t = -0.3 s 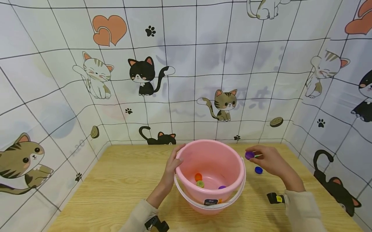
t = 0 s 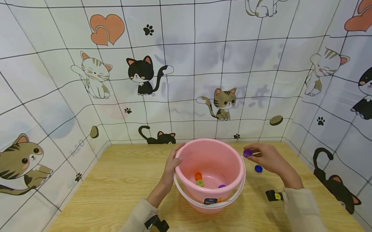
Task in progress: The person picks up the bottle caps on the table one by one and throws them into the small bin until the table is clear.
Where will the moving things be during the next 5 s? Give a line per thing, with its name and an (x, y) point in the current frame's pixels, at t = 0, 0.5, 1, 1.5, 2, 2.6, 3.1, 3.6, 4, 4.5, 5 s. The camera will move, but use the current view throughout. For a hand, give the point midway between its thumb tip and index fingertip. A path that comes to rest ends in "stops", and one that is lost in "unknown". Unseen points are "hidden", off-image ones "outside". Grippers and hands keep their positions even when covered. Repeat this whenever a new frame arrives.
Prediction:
purple bottle cap: (248, 153) (245, 149) (242, 146) (240, 143) (237, 141) (234, 140) (231, 138) (228, 137) (225, 134) (220, 131) (216, 131)
right hand: (248, 154) (246, 149) (242, 147) (240, 145) (237, 143) (234, 141) (232, 139) (229, 139) (226, 135) (221, 133) (217, 133)

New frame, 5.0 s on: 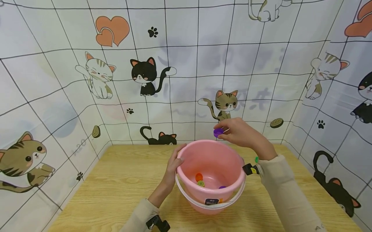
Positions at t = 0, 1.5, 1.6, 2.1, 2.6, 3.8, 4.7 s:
purple bottle cap: (218, 132) (216, 138) (216, 138) (217, 138) (217, 139) (215, 181) (215, 181)
right hand: (219, 134) (217, 140) (217, 140) (218, 140) (218, 141) (219, 138) (239, 144)

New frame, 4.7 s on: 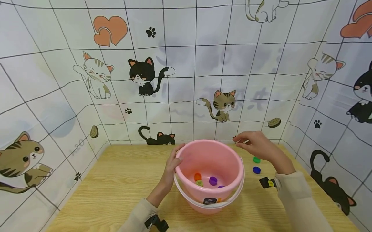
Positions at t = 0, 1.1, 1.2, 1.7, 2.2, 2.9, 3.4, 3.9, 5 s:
right hand: (237, 144) (251, 161) (253, 162) (257, 164) (260, 166) (260, 169) (258, 169) (258, 170) (257, 172)

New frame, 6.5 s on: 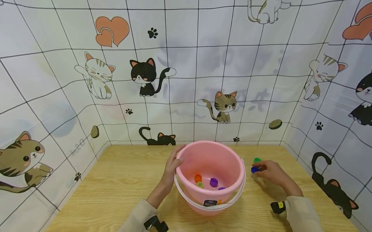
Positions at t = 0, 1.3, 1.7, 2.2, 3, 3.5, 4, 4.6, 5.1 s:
blue bottle cap: (255, 169) (253, 164) (253, 163) (253, 162) (252, 159) (251, 159) stops
right hand: (256, 170) (254, 165) (253, 164) (254, 162) (252, 160) stops

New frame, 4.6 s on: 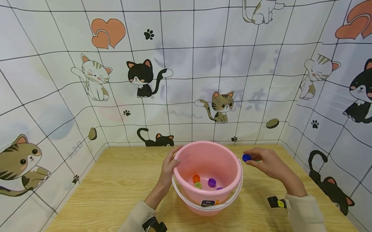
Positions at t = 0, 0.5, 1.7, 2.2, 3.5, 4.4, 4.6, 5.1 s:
blue bottle cap: (246, 157) (246, 157) (242, 155) (239, 150) (228, 140) (216, 136) (215, 135) (213, 136)
right hand: (247, 158) (247, 157) (244, 156) (240, 151) (229, 142) (218, 137) (217, 137) (215, 137)

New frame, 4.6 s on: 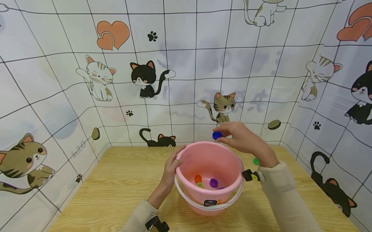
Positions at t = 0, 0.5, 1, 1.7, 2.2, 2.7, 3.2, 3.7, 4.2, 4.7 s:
blue bottle cap: (217, 135) (215, 136) (215, 138) (216, 141) (214, 142) (215, 142) (215, 142) (215, 141) (214, 141) (205, 177)
right hand: (219, 137) (217, 138) (217, 140) stops

